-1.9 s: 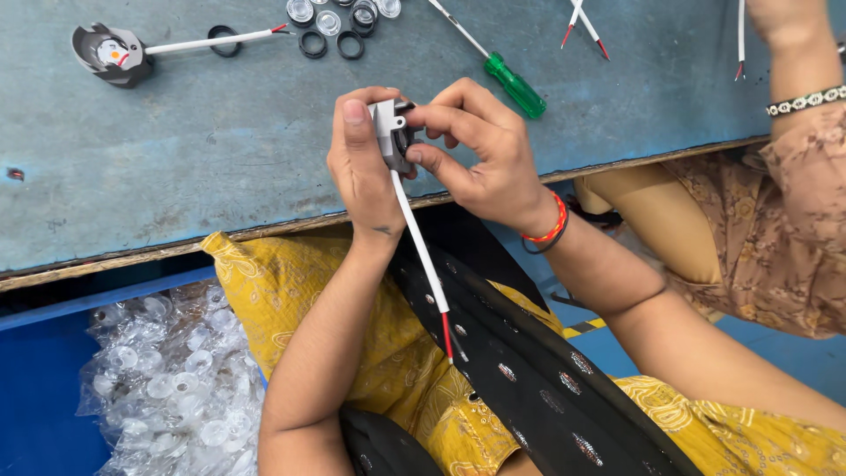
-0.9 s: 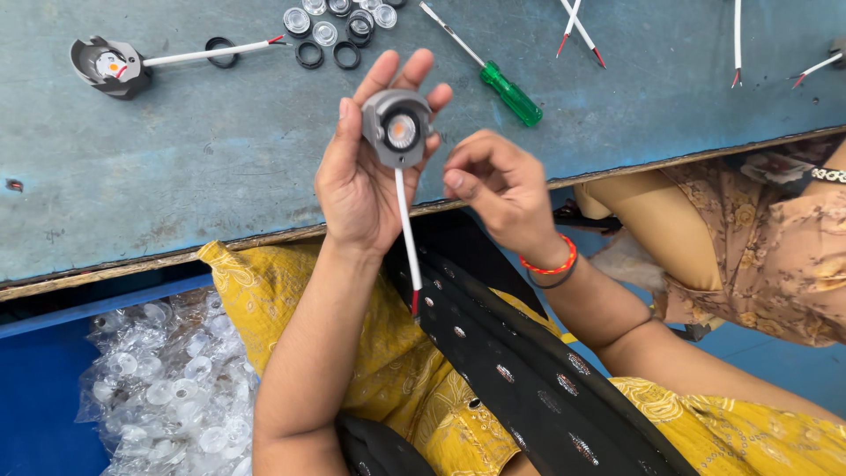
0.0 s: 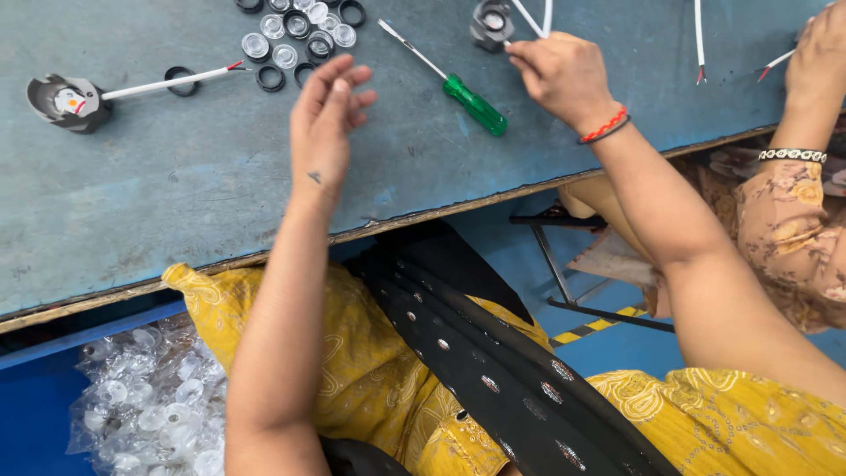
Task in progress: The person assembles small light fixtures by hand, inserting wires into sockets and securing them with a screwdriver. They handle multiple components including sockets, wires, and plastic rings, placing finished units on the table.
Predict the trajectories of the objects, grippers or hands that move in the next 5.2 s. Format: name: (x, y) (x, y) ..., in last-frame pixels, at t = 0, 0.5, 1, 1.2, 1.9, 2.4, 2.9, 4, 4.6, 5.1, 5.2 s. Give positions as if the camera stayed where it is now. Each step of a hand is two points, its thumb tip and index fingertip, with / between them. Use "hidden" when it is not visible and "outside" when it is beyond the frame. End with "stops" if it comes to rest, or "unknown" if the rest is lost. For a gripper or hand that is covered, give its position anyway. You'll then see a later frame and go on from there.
grey light fixture with white cable: (492, 25) (507, 28) (523, 31) stops
grey light fixture with white cable: (69, 103) (69, 103) (18, 135) (23, 131) (312, 140) (323, 136) (326, 129) (338, 130) (340, 133) (344, 136) (346, 138)
green-handled screwdriver: (451, 83) (451, 83) (451, 83) (451, 83) (451, 83) (451, 83) (451, 83) (451, 83) (451, 83) (500, 47) (491, 36)
clear round plastic lens: (344, 36) (344, 36) (344, 36) (344, 36) (344, 36) (364, 61) (344, 68) stops
clear round plastic lens: hidden hidden hidden hidden hidden hidden hidden (361, 112) (396, 125) stops
left hand: (339, 82)/(346, 59) (236, 69)/(222, 45) (94, 132)/(13, 72) (82, 133)/(23, 87) (330, 156)/(334, 101) (334, 173)/(332, 110) (341, 168)/(336, 106) (346, 170)/(350, 108) (348, 165)/(359, 110) (359, 183)/(365, 110) (358, 182)/(365, 113)
right hand: (517, 58)/(516, 50) outside unknown

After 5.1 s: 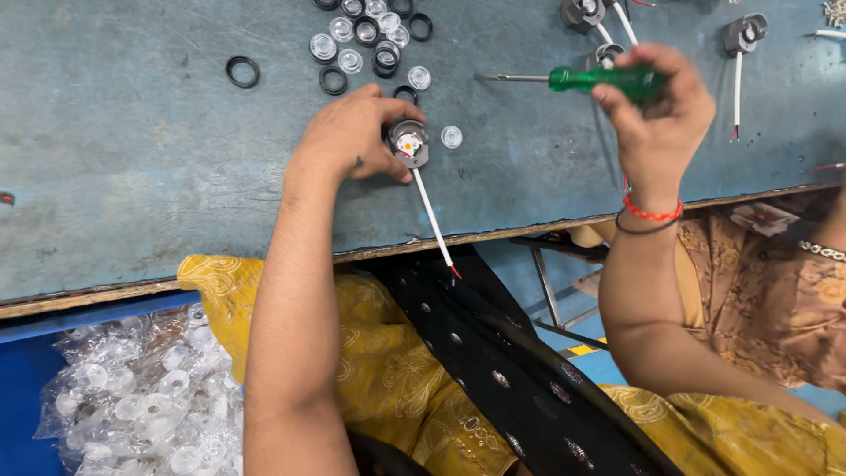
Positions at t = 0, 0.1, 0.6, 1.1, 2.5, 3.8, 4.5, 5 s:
green-handled screwdriver: (566, 79) (563, 68) (516, 98) (505, 98) (492, 89) (497, 82) (489, 72) (473, 126)
right hand: (594, 88)/(629, 58) (594, 66)/(646, 24) (535, 87)/(649, 21) (517, 82)/(614, 15) (508, 70)/(584, 4) (514, 55)/outside (500, 39)/outside (462, 117)/(538, 52)

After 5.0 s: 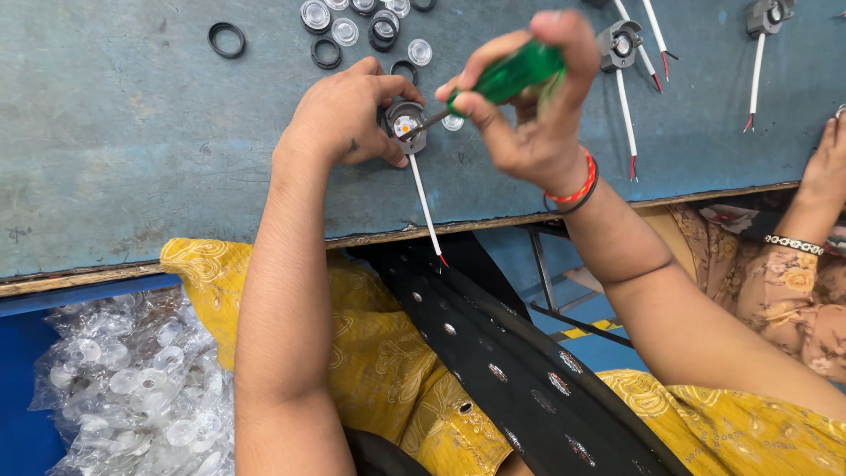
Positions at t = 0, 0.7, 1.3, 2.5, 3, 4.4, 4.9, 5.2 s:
grey light fixture with white cable: (406, 126) (404, 126) (414, 140) (413, 140) (413, 141) (416, 141) (405, 133) (394, 138)
green-handled screwdriver: (465, 100) (467, 80) (460, 80) (450, 70) (449, 72) (445, 91) (514, 66) (505, 95)
left hand: (398, 170)/(415, 100) (390, 160)/(416, 97) (401, 176)/(427, 114) (402, 178)/(425, 115) (402, 177)/(426, 114) (404, 179)/(429, 112) (400, 176)/(409, 105) (377, 174)/(390, 109)
right hand: (457, 98)/(536, 26) (469, 64)/outside (471, 64)/(476, 44) (469, 47)/(459, 47) (463, 51)/(456, 49) (451, 77)/(452, 60) (502, 76)/(509, 41) (476, 96)/(472, 60)

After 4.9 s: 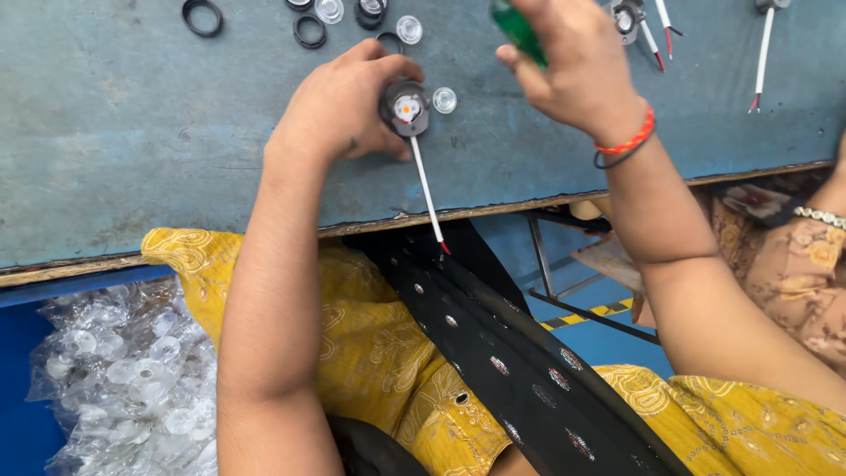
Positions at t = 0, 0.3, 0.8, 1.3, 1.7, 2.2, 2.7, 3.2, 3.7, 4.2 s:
grey light fixture with white cable: (406, 108) (394, 115) (390, 122) stops
green-handled screwdriver: (521, 32) (510, 66) (510, 80) stops
clear round plastic lens: (444, 99) (444, 99) (435, 103) (446, 119) (442, 113) (444, 114) (390, 124) stops
left hand: (400, 155)/(409, 79) (376, 152)/(390, 84) (371, 161)/(387, 97) (372, 163)/(387, 97) (374, 164)/(389, 98) (374, 164)/(390, 99) (374, 164)/(397, 102) (374, 164)/(395, 97) (373, 163)/(391, 97) (373, 160)/(384, 100)
right hand: (508, 48)/(516, 8) (480, 71)/(476, 30) (441, 107)/(437, 89) (465, 126)/(455, 104) (453, 135)/(455, 112) (444, 118)/(448, 101) (410, 129)/(411, 122) (406, 123)/(390, 110) (402, 132)/(389, 114) (397, 137)/(387, 119)

